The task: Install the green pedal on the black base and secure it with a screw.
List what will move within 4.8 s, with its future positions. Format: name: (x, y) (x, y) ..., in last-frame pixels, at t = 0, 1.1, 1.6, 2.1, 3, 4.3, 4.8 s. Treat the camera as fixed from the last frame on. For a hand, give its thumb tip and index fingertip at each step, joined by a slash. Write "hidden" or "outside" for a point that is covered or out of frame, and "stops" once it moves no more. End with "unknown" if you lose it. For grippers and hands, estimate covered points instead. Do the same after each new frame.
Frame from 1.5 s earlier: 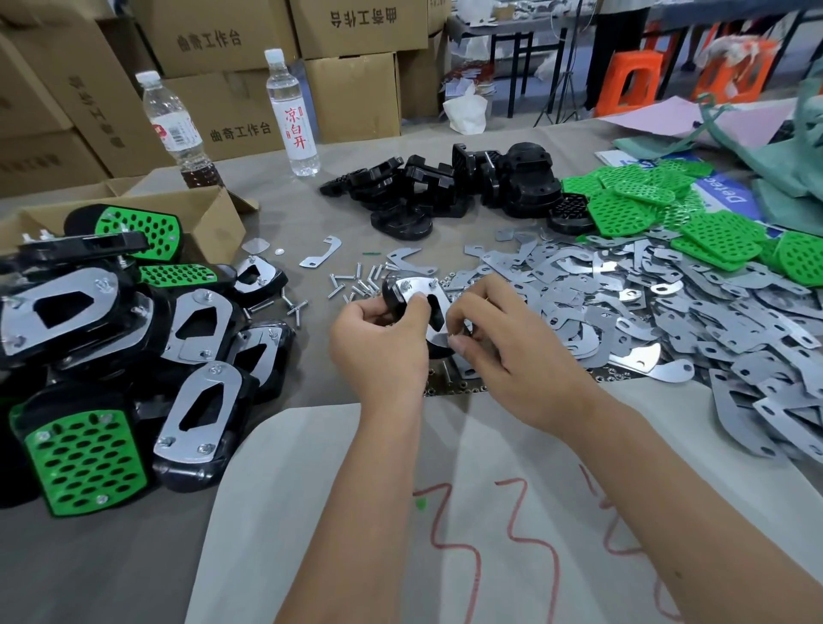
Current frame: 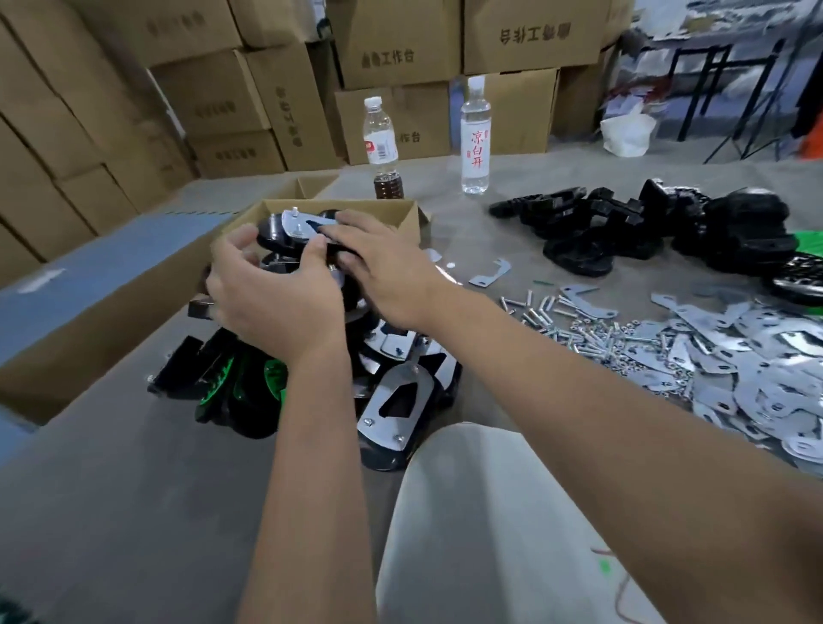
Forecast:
assembled black pedal with silver plates: (301, 234) (352, 262) stops
black plastic pedal base: (579, 255) (621, 271) outside (704, 359) (653, 357) (656, 347) (663, 366)
green perforated pedal plate: hidden hidden outside outside (766, 331) (751, 361) (763, 354)
left hand: (312, 232)/(252, 229) (625, 303)/(622, 248) outside (724, 365)/(712, 335) (638, 342)/(660, 335) (645, 349)/(642, 346) (644, 341)/(668, 350)
right hand: (345, 250)/(327, 228) (632, 252)/(626, 260) outside outside (787, 351)/(784, 322) (764, 357)/(807, 346) (787, 366)/(771, 356)

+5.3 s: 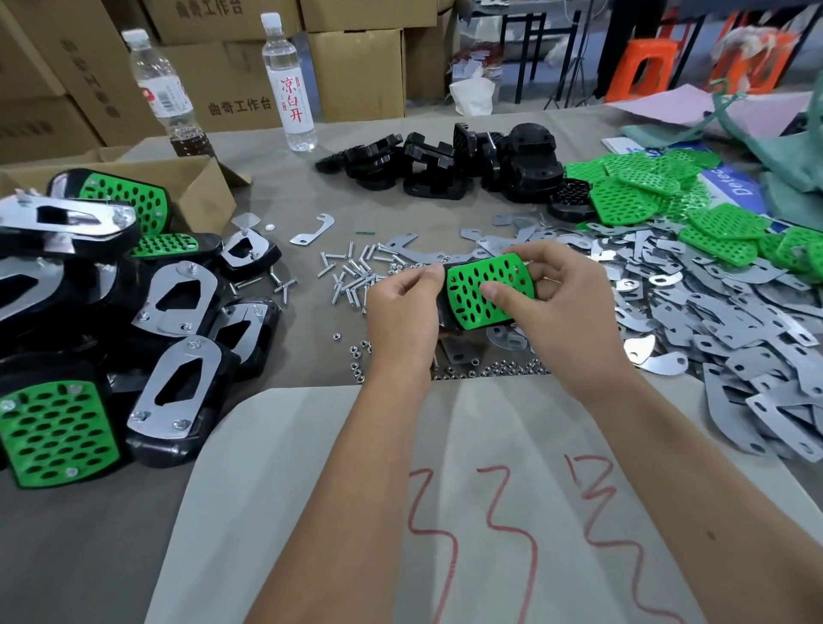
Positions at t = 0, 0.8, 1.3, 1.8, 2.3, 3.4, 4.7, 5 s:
black plastic pedal base: (476, 296) (486, 296) (484, 296) (484, 293) (473, 296) (470, 301) (405, 283) (434, 291)
green perforated pedal plate: (490, 291) (498, 290) (495, 291) (494, 289) (487, 295) (480, 303) (408, 298) (434, 305)
left hand: (440, 267)/(463, 275) (440, 269)/(457, 289) (445, 261)/(458, 287) (442, 258)/(449, 298) (461, 293)/(464, 277) (455, 259)/(458, 275) (424, 274)/(411, 261) (458, 289)/(445, 263)
right hand: (483, 286)/(505, 259) (491, 284)/(512, 258) (490, 282)/(507, 260) (490, 282)/(507, 254) (484, 283)/(519, 257) (497, 274)/(484, 291) (484, 285)/(475, 291) (489, 284)/(480, 281)

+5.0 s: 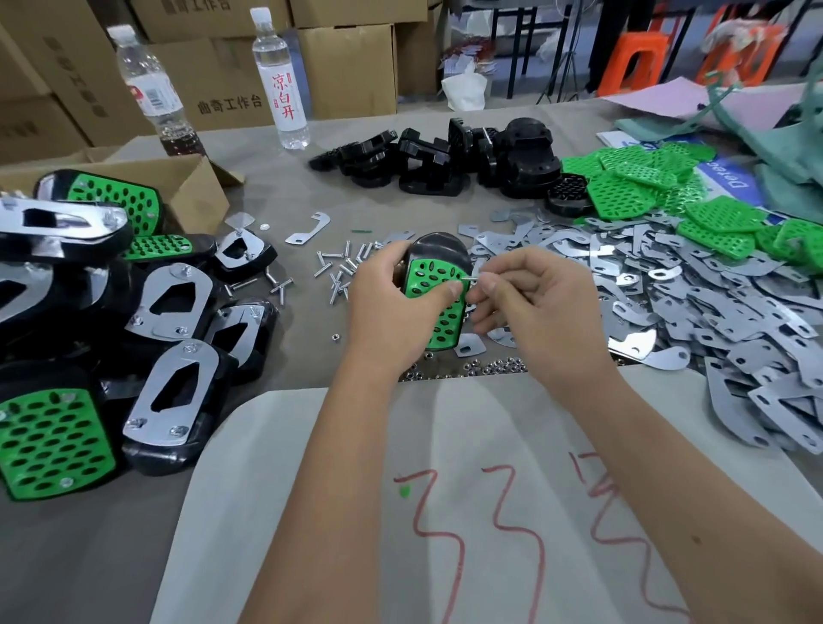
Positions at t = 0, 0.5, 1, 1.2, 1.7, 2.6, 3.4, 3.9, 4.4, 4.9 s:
black plastic pedal base: (435, 289) (451, 296) (463, 292) (461, 292) (476, 287) (482, 312) (465, 306) (469, 307) stops
green perforated pedal plate: (435, 304) (452, 310) (462, 306) (461, 307) (475, 299) (481, 318) (469, 310) stops
small silver screw: (471, 279) (476, 280) (488, 273) hidden hidden hidden hidden hidden hidden hidden
small silver screw: hidden hidden hidden hidden hidden hidden (389, 293) (442, 290) stops
left hand: (459, 287)/(445, 260) (464, 278)/(462, 270) (468, 272)/(470, 255) (469, 273)/(474, 259) (427, 238)/(432, 268) (477, 293)/(456, 285) (394, 286)/(390, 289) (424, 280)/(437, 263) (428, 277)/(440, 269) (448, 280)/(459, 271)
right hand: (490, 282)/(481, 279) (481, 277)/(485, 289) (496, 267)/(464, 269) (490, 276)/(462, 265) (502, 270)/(486, 268) (482, 276)/(480, 268) (477, 328)/(492, 327) stops

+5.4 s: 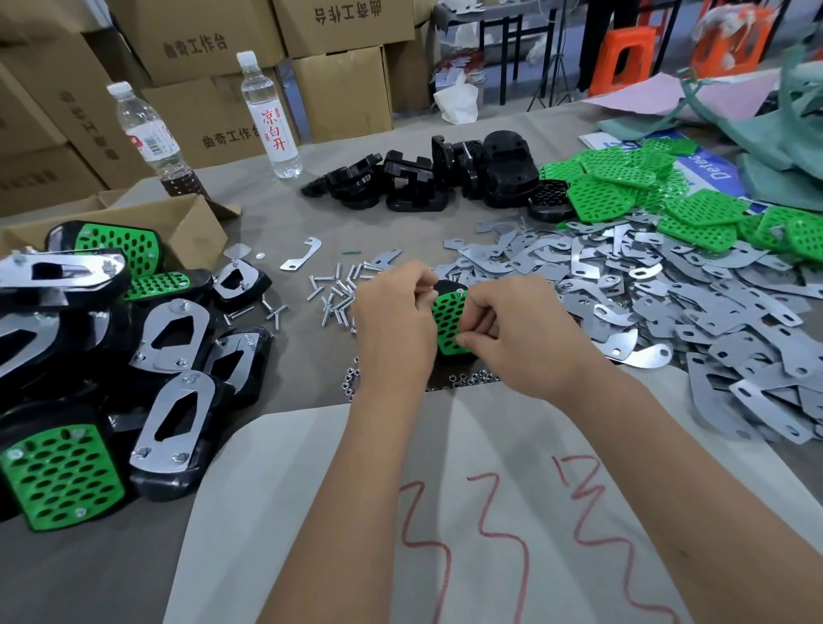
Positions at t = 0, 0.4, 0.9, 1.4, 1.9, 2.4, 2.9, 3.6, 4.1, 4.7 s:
black plastic pedal base: (451, 322) (451, 321) (447, 320) (437, 316) (432, 317) (436, 291) (434, 302) (452, 288) (451, 288) (398, 294)
green perforated pedal plate: (451, 323) (452, 322) (451, 325) (443, 323) (440, 324) (445, 294) (444, 301) (464, 287) (461, 287) hidden
small silver screw: hidden hidden hidden (438, 288) (433, 288) (428, 263) (430, 265) (431, 268) (429, 267) hidden
left hand: (424, 298)/(435, 287) (419, 277)/(416, 276) (427, 286)/(419, 287) (416, 302)/(405, 284) (409, 306)/(397, 297) (407, 283)/(403, 265) (410, 265)/(423, 277) (440, 311)/(437, 266) (438, 311)/(426, 260) (403, 293)/(402, 276)
right hand: (462, 338)/(468, 338) (447, 326)/(470, 332) (442, 325)/(477, 320) (453, 341)/(456, 312) (456, 345)/(447, 311) (472, 303)/(463, 271) (484, 287)/(458, 283) (497, 279)/(483, 275) (496, 278)/(488, 267) (479, 295)/(467, 278)

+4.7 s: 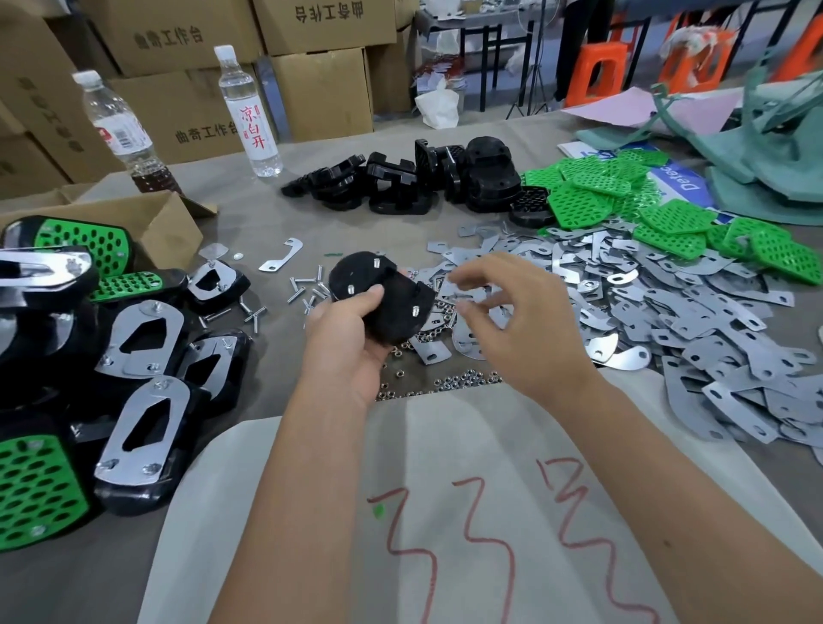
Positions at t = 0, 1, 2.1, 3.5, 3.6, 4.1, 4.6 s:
black plastic pedal base: (382, 297) (473, 324) (436, 305) (434, 305) (435, 306) (439, 308) (444, 315)
left hand: (387, 296)/(386, 279) (489, 321)/(485, 304) (437, 311)/(437, 275) (430, 313)/(431, 281) (436, 311)/(433, 279) (447, 307)/(440, 276) (453, 335)/(443, 285)
right hand: (464, 299)/(452, 282) (516, 297)/(534, 282) (468, 301)/(474, 307) (463, 300)/(466, 305) (463, 301)/(467, 311) (466, 305)/(471, 321) (467, 311)/(475, 329)

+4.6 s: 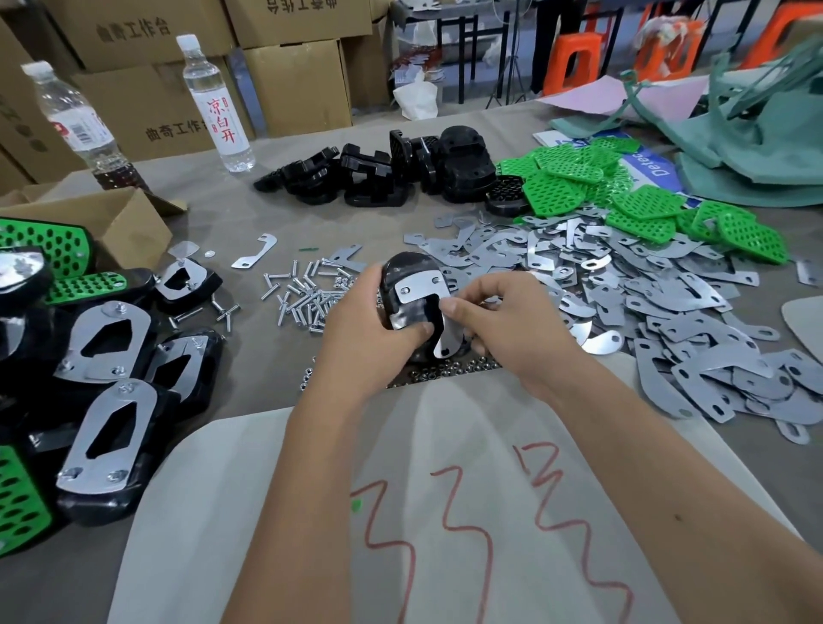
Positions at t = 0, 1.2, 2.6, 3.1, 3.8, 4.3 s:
black plastic pedal base: (419, 306) (436, 300) (440, 295) (431, 295) (432, 290) (434, 271)
hook-shaped silver metal plate: (435, 304) (454, 293) (456, 290) (447, 293) stops
left hand: (430, 326)/(417, 276) (457, 324)/(444, 264) (449, 298)/(444, 262) (437, 289)/(420, 283) (437, 286)/(412, 282) (439, 324)/(430, 261)
right hand: (443, 301)/(451, 319) (461, 289)/(476, 309) (454, 283)/(446, 273) (447, 288)/(433, 270) (442, 291)/(439, 264) (457, 299)/(453, 270)

